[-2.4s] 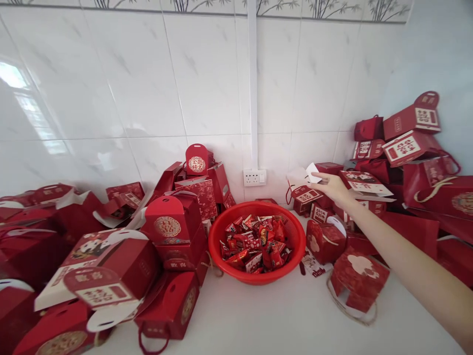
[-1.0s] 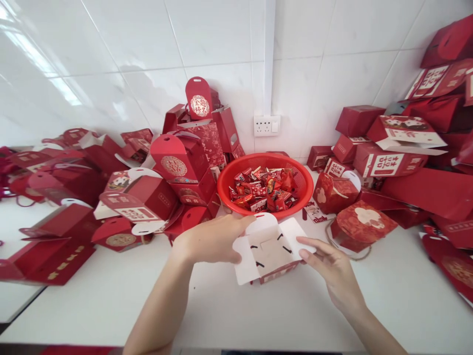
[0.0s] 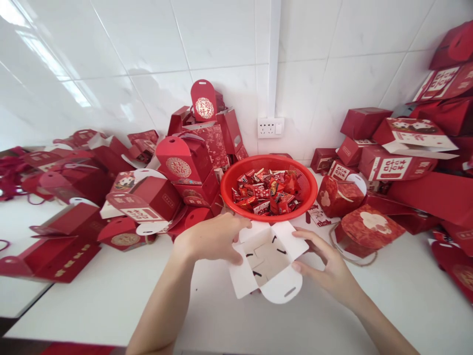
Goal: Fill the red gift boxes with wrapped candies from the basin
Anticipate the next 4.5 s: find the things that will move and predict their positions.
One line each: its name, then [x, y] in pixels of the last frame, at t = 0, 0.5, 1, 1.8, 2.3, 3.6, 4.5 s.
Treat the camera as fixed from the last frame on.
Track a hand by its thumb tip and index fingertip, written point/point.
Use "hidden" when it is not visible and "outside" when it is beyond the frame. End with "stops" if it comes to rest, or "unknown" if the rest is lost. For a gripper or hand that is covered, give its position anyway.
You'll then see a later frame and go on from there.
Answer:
white and red candy packet: hidden [258, 189] [258, 189] [258, 189] [263, 180] [279, 169] [274, 174]
left hand: [239, 259]/[248, 238] [252, 208]/[255, 208] [257, 208]/[256, 215] [253, 189]/[252, 187] [258, 179]/[257, 179] [264, 197]/[267, 185] [268, 205]/[262, 203]
right hand: [293, 261]/[292, 236] [293, 194]/[291, 188] [274, 182]/[272, 177] [285, 177]/[281, 167] [278, 176]/[278, 168] [283, 174]/[284, 167] [281, 174]/[284, 170]

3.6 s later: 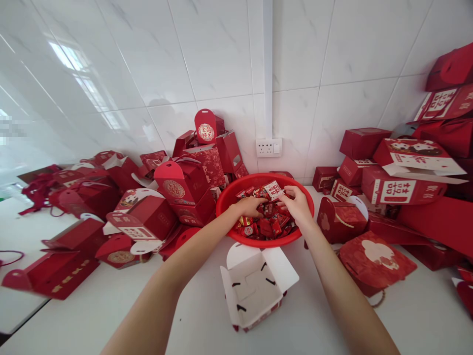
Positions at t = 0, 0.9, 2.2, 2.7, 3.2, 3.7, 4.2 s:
left hand: [261, 217]/[265, 204] [264, 226]/[259, 223] [260, 224]/[258, 222] [263, 227]/[258, 223] [258, 213]/[259, 208] [249, 213]/[253, 210] [264, 201]/[257, 185]
right hand: [279, 195]/[281, 188] [276, 196]/[279, 191] [303, 334]/[302, 315] unknown

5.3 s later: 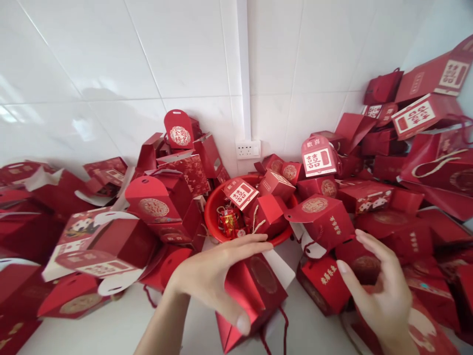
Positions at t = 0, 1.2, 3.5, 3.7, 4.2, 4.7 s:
red gift box with beige rope handle: [267, 214] [267, 214] [254, 157] [332, 110] [370, 181] [370, 181]
left hand: [250, 337]/[271, 248] [283, 197]/[282, 183] [269, 158]/[247, 130] [333, 116]/[315, 78] [278, 178]/[279, 166] [249, 258]/[251, 256]
right hand: [340, 259]/[361, 234] [381, 296]/[420, 265] unknown

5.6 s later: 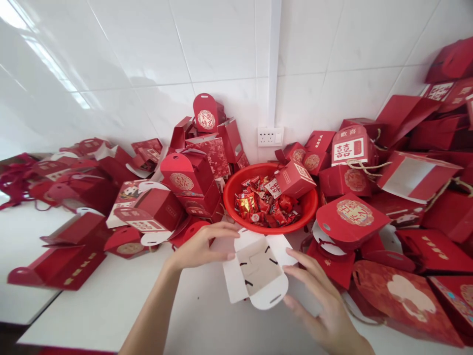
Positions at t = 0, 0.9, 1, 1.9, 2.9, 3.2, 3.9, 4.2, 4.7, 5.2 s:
open red gift box with white interior: [258, 268] [258, 254] stops
left hand: [236, 254]/[242, 240] [260, 215]/[267, 209] [260, 216]/[264, 212] [265, 213]/[270, 208] [256, 219]/[262, 211] [261, 227]/[272, 211] [271, 182]/[272, 190] [268, 180]/[272, 186] [265, 183]/[268, 184] [264, 182]/[266, 189]
right hand: [288, 295]/[284, 271] [272, 268]/[259, 261] [255, 271]/[242, 264] [230, 241]/[233, 244] [285, 189]/[279, 183] [293, 188]/[288, 181] [283, 192]/[283, 182] [276, 189]/[276, 181] [270, 188]/[272, 182] [266, 191]/[270, 202]

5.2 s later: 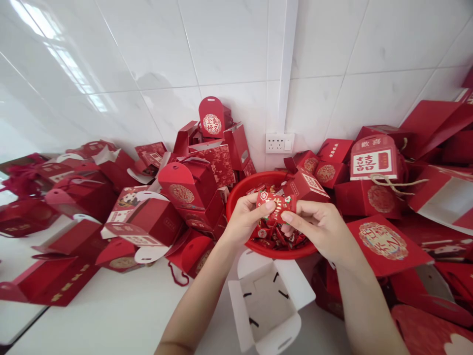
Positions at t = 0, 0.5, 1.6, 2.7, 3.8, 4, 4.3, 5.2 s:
red snack packet with white flower pattern: [276, 205] [281, 201] [334, 205] [334, 204] [331, 204] [332, 204] [330, 203] [326, 204]
left hand: [277, 202]/[278, 207] [277, 201]/[283, 198] [271, 211]/[273, 205] [273, 247]/[274, 239] [275, 249]/[269, 254] [271, 248]/[268, 253] [273, 248]/[268, 251] [274, 197]/[274, 207]
right hand: [280, 213]/[283, 225] [287, 203]/[296, 213] [333, 186]/[335, 187] [328, 188]/[332, 185] [323, 188]/[326, 184] stops

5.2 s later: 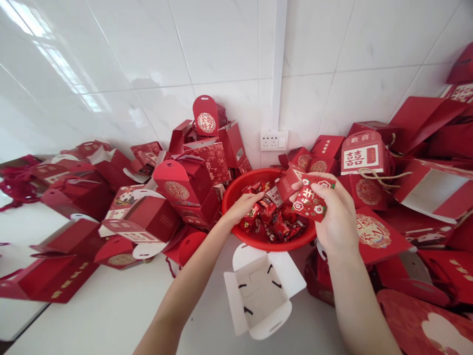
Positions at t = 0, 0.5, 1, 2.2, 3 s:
red snack packet with white flower pattern: [312, 196] [313, 197] [312, 196] [281, 224] [263, 258]
red and black candy packet: hidden [272, 211] [273, 211] [248, 270] [248, 295]
left hand: [267, 193]/[267, 203] [272, 208]/[272, 207] [271, 210]/[272, 209] [262, 255]/[274, 244] [245, 250]/[249, 254]
right hand: [310, 183]/[310, 179] [311, 184]/[312, 179] [312, 188]/[313, 181] [273, 227]/[269, 227] [253, 264]/[238, 257]

